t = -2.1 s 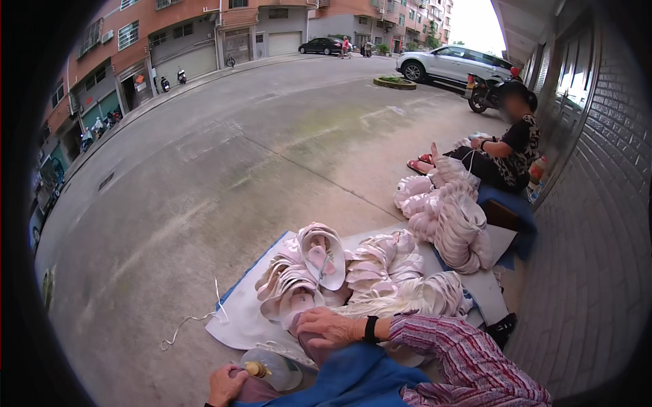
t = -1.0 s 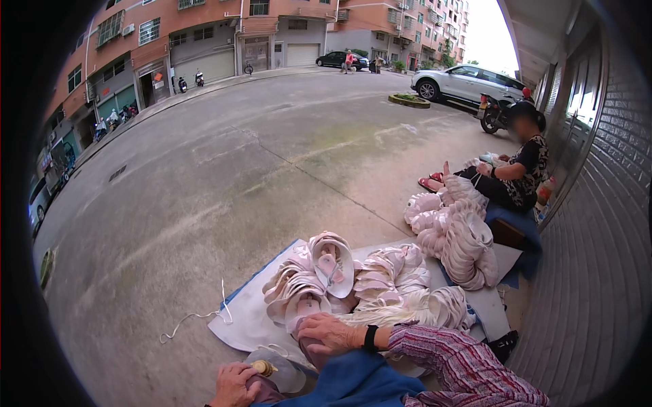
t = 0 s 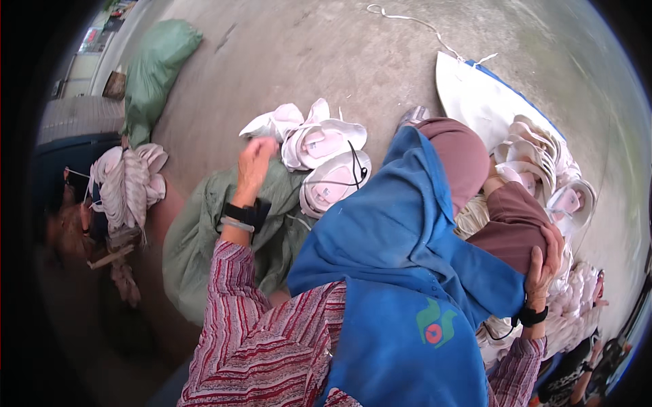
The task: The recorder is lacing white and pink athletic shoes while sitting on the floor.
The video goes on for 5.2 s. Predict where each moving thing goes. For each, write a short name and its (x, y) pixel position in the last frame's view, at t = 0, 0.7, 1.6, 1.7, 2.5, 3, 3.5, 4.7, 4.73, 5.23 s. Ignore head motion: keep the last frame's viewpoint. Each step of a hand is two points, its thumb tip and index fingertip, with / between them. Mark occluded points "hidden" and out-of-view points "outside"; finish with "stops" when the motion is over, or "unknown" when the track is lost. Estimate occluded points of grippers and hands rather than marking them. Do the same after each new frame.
stack of white and pink shoe uppers: (304, 137) (311, 134) (303, 102) (303, 99) (321, 134) (315, 124) (322, 121) (252, 139) (252, 137) (266, 135)
left hand: (271, 143)/(274, 143) (302, 152)/(276, 149) (271, 121)/(264, 123) (274, 121)/(268, 123) (306, 143)/(286, 145) (313, 153)/(315, 154) (296, 133)/(296, 129) (265, 153)/(257, 144) (267, 151)/(260, 144) (269, 142)/(263, 138)

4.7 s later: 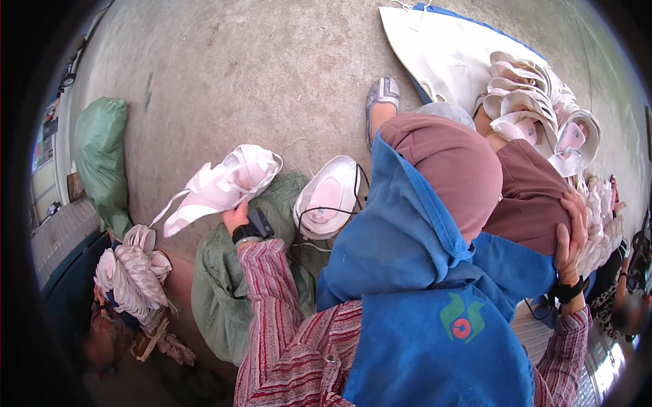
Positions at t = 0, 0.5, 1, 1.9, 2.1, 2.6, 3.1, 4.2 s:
stack of white and pink shoe uppers: (224, 184) (237, 174) (240, 170) (240, 159) (245, 152) (253, 155) (234, 169) (257, 152)
left hand: (246, 191)/(236, 185) (244, 181)/(236, 177) (248, 177)/(259, 173) (246, 173)/(237, 172) (254, 164)/(241, 164) (254, 165)/(246, 173) (243, 170)/(232, 180) (281, 152)/(269, 156)

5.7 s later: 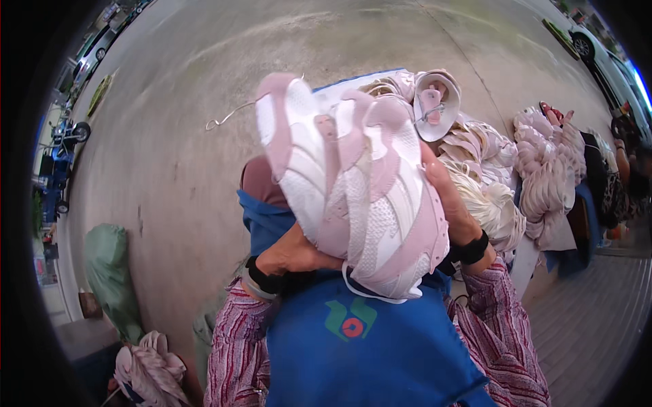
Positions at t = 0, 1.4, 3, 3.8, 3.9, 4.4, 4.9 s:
stack of white and pink shoe uppers: (357, 188) (378, 230) (303, 167) (298, 173) stops
stack of white and pink shoe uppers: hidden hidden hidden hidden hidden (256, 263) (270, 265)
left hand: (348, 270)/(350, 202) (334, 256)/(352, 215) (307, 199)/(282, 174) (298, 214)/(287, 174) (293, 211)/(278, 173) (254, 280)/(254, 277) (278, 294)/(269, 299)
right hand: (425, 161)/(393, 137) (432, 245)/(407, 234) (314, 176)/(318, 151) (318, 188)/(316, 159) (323, 184)/(321, 156) stops

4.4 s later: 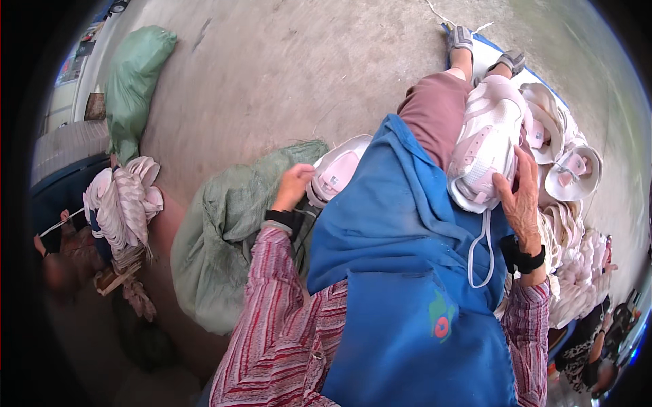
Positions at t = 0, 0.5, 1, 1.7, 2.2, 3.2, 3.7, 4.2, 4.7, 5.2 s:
stack of white and pink shoe uppers: (487, 142) (483, 143) (486, 143) (540, 183) (540, 183) hidden hidden hidden hidden hidden
stack of white and pink shoe uppers: (338, 171) (333, 168) (288, 143) (354, 97) (498, 224) (494, 138) (480, 129) (484, 129) (474, 144) (482, 156)
left hand: (309, 174)/(310, 170) (315, 194)/(300, 190) (261, 174)/(259, 165) (352, 111)/(373, 105) (469, 208)/(477, 213) (465, 169)/(460, 131) (447, 151)/(443, 121) (435, 141)/(438, 118) (437, 150)/(436, 122) (451, 162)/(451, 139)
right hand: (497, 176)/(516, 147) (493, 175)/(513, 146) (492, 171)/(510, 145) (529, 227)/(526, 172) (540, 231)/(525, 202) (477, 169)/(496, 144) (457, 159)/(476, 132) (448, 170)/(473, 134) (457, 181)/(485, 137) (486, 181)/(497, 150)

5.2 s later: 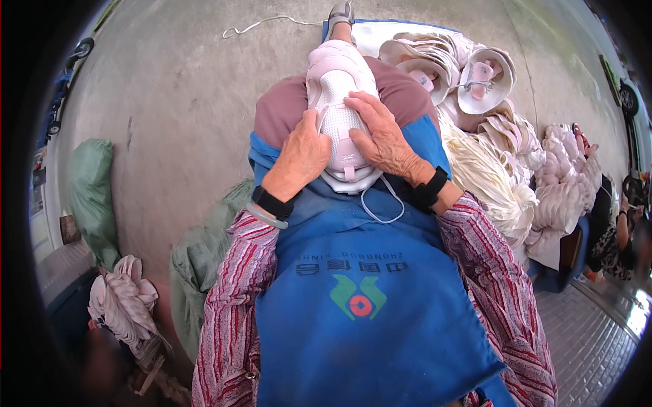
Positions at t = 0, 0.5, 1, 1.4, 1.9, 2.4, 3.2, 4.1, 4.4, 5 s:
stack of white and pink shoe uppers: (342, 117) (339, 116) (341, 118) (340, 115) (337, 114) (340, 115) (346, 115) (364, 117) (367, 115) (374, 99)
bundle of white shoelaces: (487, 175) (487, 175) (487, 175) (487, 175) (487, 175) (487, 175) (487, 175) (465, 178) (465, 181) (450, 132)
left hand: (319, 138)/(313, 121) (352, 170)/(320, 114) (323, 109)/(305, 94) (326, 76)/(319, 84) (330, 71)/(331, 79) (334, 134)/(306, 107) (326, 149)/(314, 112) (345, 158)/(348, 156) (351, 165)/(354, 165) (457, 224)/(476, 147)
right hand: (357, 134)/(350, 103) (341, 93)/(356, 67) (354, 95)/(365, 69) (344, 163)/(340, 113) (340, 162)/(337, 112) (354, 152)/(369, 107) (449, 153)/(448, 141) (527, 207)/(531, 212) (503, 192)/(518, 195) (476, 186)/(502, 114)

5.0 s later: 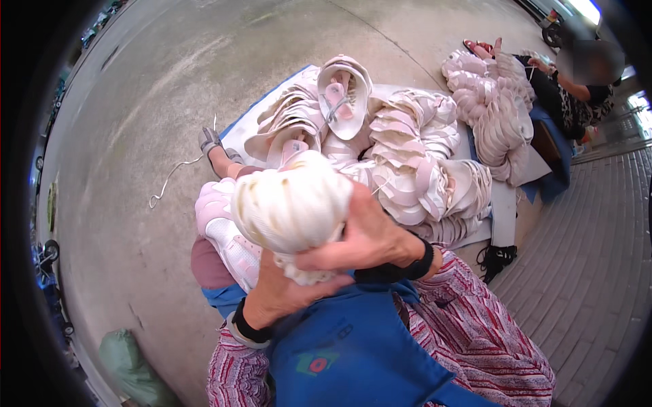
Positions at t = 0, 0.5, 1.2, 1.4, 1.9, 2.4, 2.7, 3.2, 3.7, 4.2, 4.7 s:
bundle of white shoelaces: (295, 209) (259, 254) (308, 241) (289, 247) (290, 243) (300, 237) (295, 238) (293, 239) (324, 233) (304, 245) (300, 239)
single white shoelace: hidden hidden hidden hidden hidden hidden hidden hidden (412, 175) (504, 190) hidden
left hand: (345, 283)/(313, 209) (269, 297)/(251, 258) (318, 292)/(301, 247) (318, 295)/(304, 249) (318, 299)/(304, 240) (326, 297)/(321, 242) (321, 288)/(313, 237) (322, 288)/(313, 235) (339, 293)/(338, 230) (312, 291)/(314, 248) (304, 287)/(296, 232)
right hand: (304, 265)/(287, 180) (308, 292)/(280, 196) (346, 216)/(329, 168) (326, 226)/(305, 215) (327, 249)/(309, 247) (349, 254)/(340, 249) (343, 245)/(327, 235) (336, 239)/(327, 235) (433, 144)/(434, 143) (593, 133)/(593, 135) (419, 218)/(409, 187)

